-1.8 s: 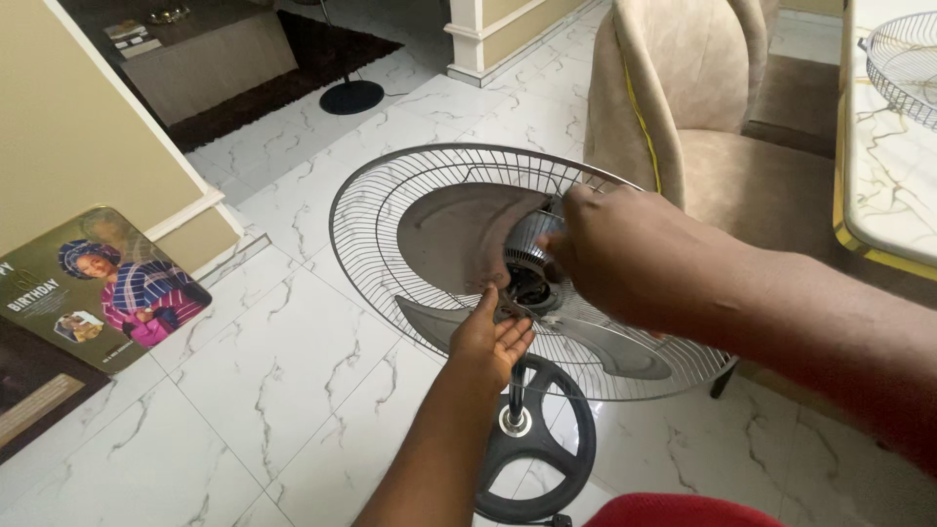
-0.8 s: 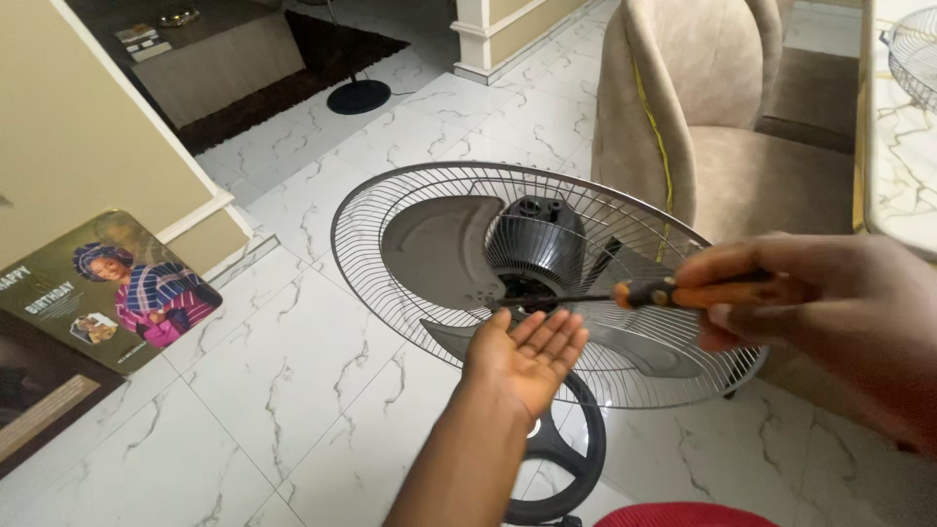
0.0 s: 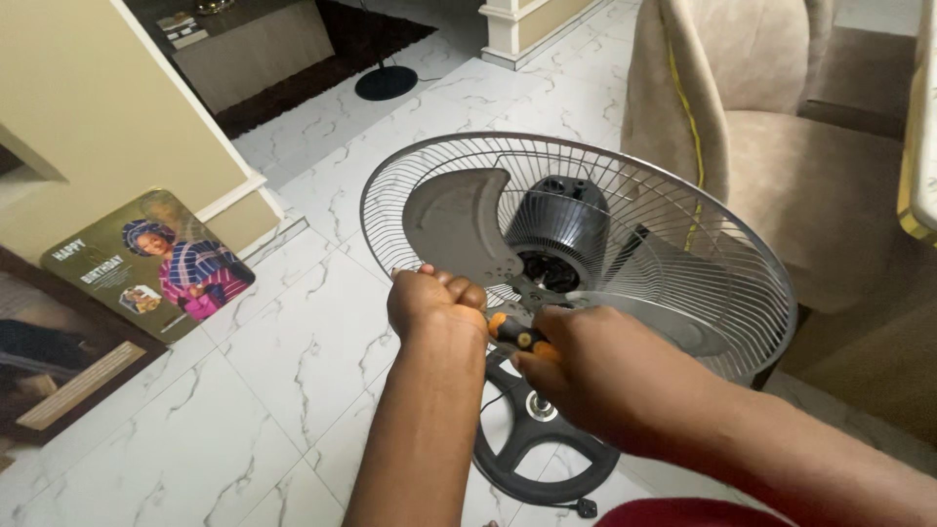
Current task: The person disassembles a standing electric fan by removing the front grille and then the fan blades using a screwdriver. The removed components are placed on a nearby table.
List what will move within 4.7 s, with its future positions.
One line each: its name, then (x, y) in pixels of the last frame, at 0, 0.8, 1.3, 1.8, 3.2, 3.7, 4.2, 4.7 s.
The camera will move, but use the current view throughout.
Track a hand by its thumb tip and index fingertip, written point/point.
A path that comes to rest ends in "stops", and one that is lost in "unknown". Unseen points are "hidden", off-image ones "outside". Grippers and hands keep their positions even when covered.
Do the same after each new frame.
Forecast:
orange and black screwdriver: (505, 328) (569, 292) (573, 288) (499, 396) (620, 207) (581, 258) (586, 249) (583, 250)
grey three-blade fan propeller: (539, 297) (539, 297) (539, 297) (539, 297) (532, 289) (517, 286) stops
left hand: (392, 273)/(428, 273) (422, 165)/(508, 202) (415, 178)/(499, 208) (406, 345)/(433, 349) (471, 209)/(452, 238) (471, 203)/(457, 224) (466, 206)/(451, 237) (464, 205)/(452, 232)
right hand: (514, 365)/(546, 360) (557, 345)/(570, 332) (566, 334)/(580, 313) (504, 410)/(532, 435) (649, 207)/(678, 166) (597, 262)/(613, 228) (607, 248)/(621, 216) (604, 248)/(616, 216)

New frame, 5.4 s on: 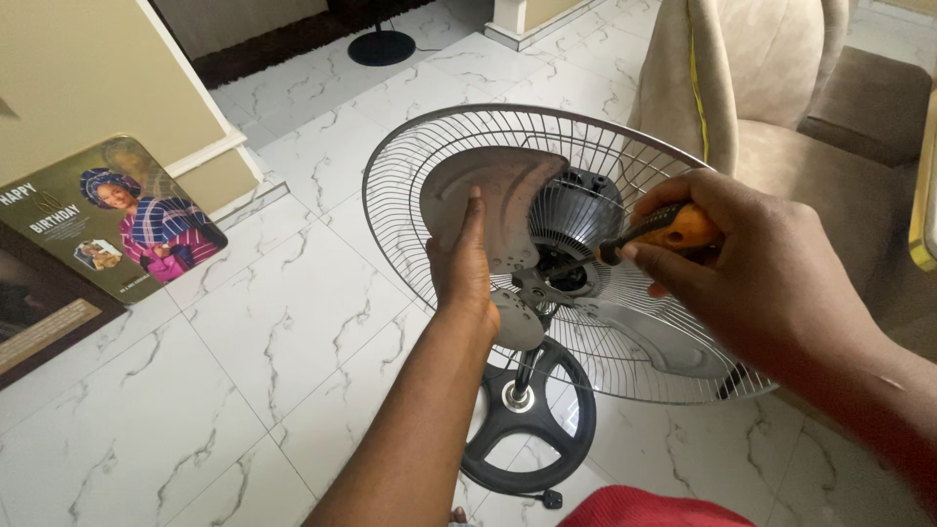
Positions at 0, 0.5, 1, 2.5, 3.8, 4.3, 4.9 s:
orange and black screwdriver: (612, 253) (607, 247) (614, 249) (497, 371) (493, 385) (510, 363) (514, 350)
grey three-blade fan propeller: (534, 290) (537, 289) (539, 287) (539, 284) (521, 290) (530, 288) (553, 296)
left hand: (478, 189)/(458, 214) (489, 195)/(462, 214) (522, 242)/(501, 251) (435, 273)/(456, 285) (474, 280)/(495, 295) (460, 236)/(481, 248) (467, 217)/(502, 247)
right hand: (632, 253)/(650, 221) (627, 252)/(616, 228) (652, 246)/(619, 240) (570, 267)/(587, 284) (560, 293)/(569, 292) stops

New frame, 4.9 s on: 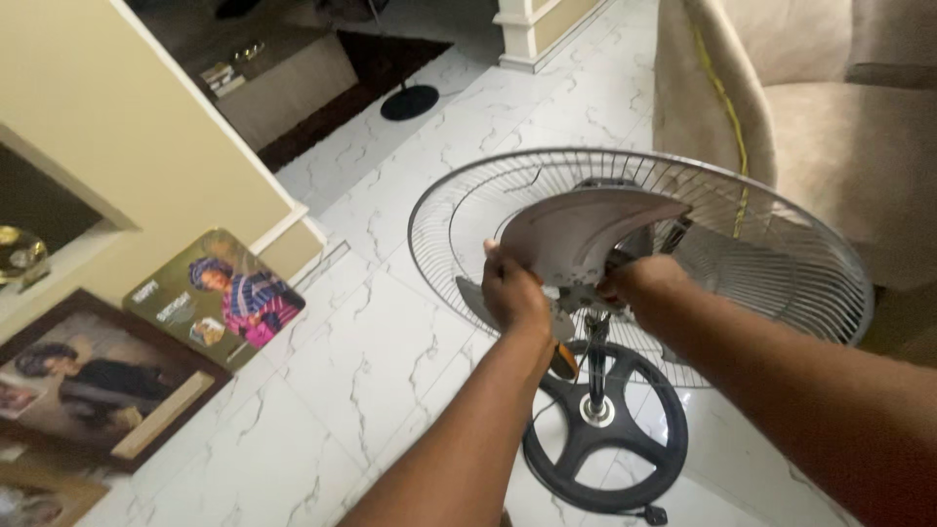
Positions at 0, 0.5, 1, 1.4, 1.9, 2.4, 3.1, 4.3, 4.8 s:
orange and black screwdriver: (556, 353) (535, 346) (525, 352) stops
grey three-blade fan propeller: (583, 296) (578, 291) (569, 289) stops
left hand: (487, 239)/(527, 260) (475, 237)/(515, 261) (469, 238)/(507, 266) (462, 239)/(501, 266) stops
right hand: (600, 285)/(610, 287) (600, 284)/(624, 288) (601, 290)/(620, 293) (604, 287)/(618, 291) (604, 287)/(617, 292) (614, 291)/(630, 299) (598, 284)/(612, 287) (609, 286)/(621, 291) (607, 290)/(618, 291)

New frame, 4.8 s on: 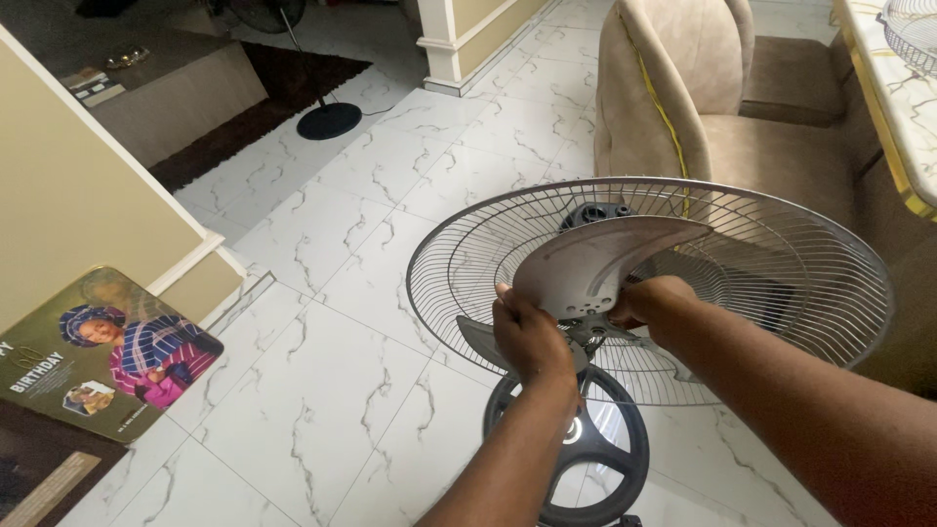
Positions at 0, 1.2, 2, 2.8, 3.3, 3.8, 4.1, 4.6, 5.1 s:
left hand: (498, 283)/(540, 308) (502, 285)/(542, 311) (505, 281)/(543, 307) (509, 282)/(546, 304) (511, 283)/(547, 304) stops

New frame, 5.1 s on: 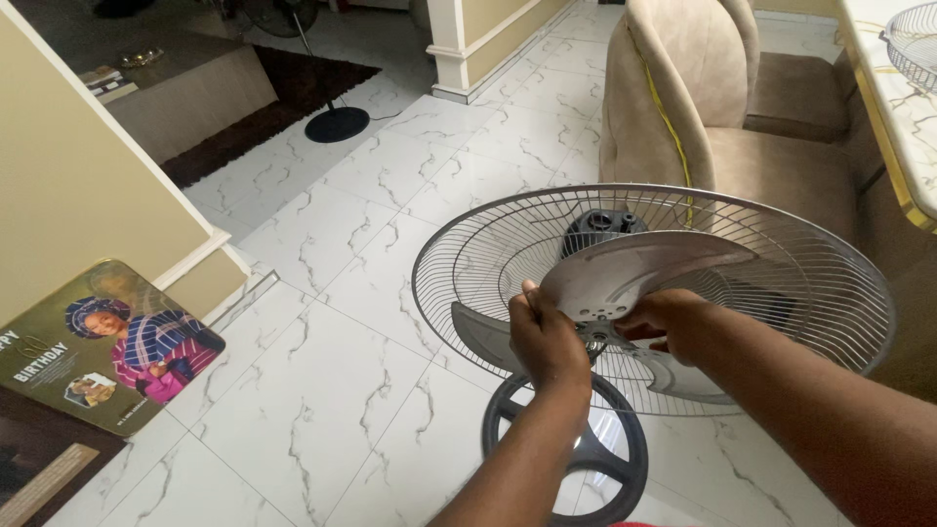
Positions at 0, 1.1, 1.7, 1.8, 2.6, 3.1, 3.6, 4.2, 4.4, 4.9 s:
left hand: (523, 286)/(558, 309) (520, 283)/(552, 309) (558, 292)/(551, 299) (554, 294)/(547, 305) (509, 321)/(519, 346) (514, 323)/(521, 346) (513, 325)/(522, 348) (513, 322)/(519, 346) (515, 323)/(522, 344) (532, 306)/(535, 319)
right hand: (617, 321)/(619, 321) (615, 321)/(617, 324) (614, 322)/(616, 323) (614, 324)/(617, 321) (609, 318)/(605, 319) (618, 307)/(639, 302) (620, 308)/(645, 297) (623, 318)/(646, 313) (622, 326)/(651, 316) (623, 318)/(619, 312)

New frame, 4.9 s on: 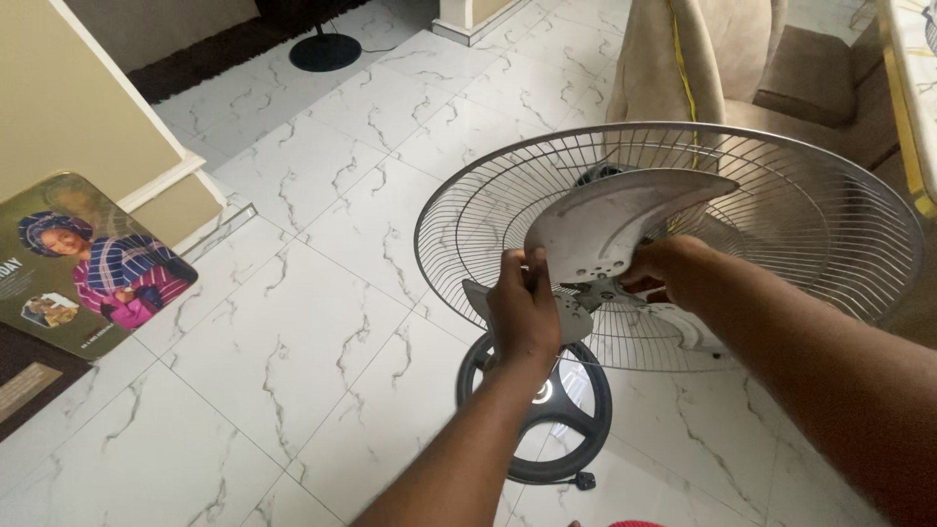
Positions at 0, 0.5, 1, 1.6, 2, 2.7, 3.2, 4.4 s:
small metal screw: hidden hidden hidden (624, 283) (690, 264) outside outside outside
left hand: (541, 249)/(540, 264) (538, 249)/(534, 264) (535, 246)/(534, 261) (526, 246)/(524, 263) (528, 260)/(513, 280) outside outside outside
right hand: (623, 273)/(619, 267) (616, 273)/(617, 266) (612, 270)/(609, 265) (636, 267)/(645, 266) (716, 246)/(697, 269) outside outside outside

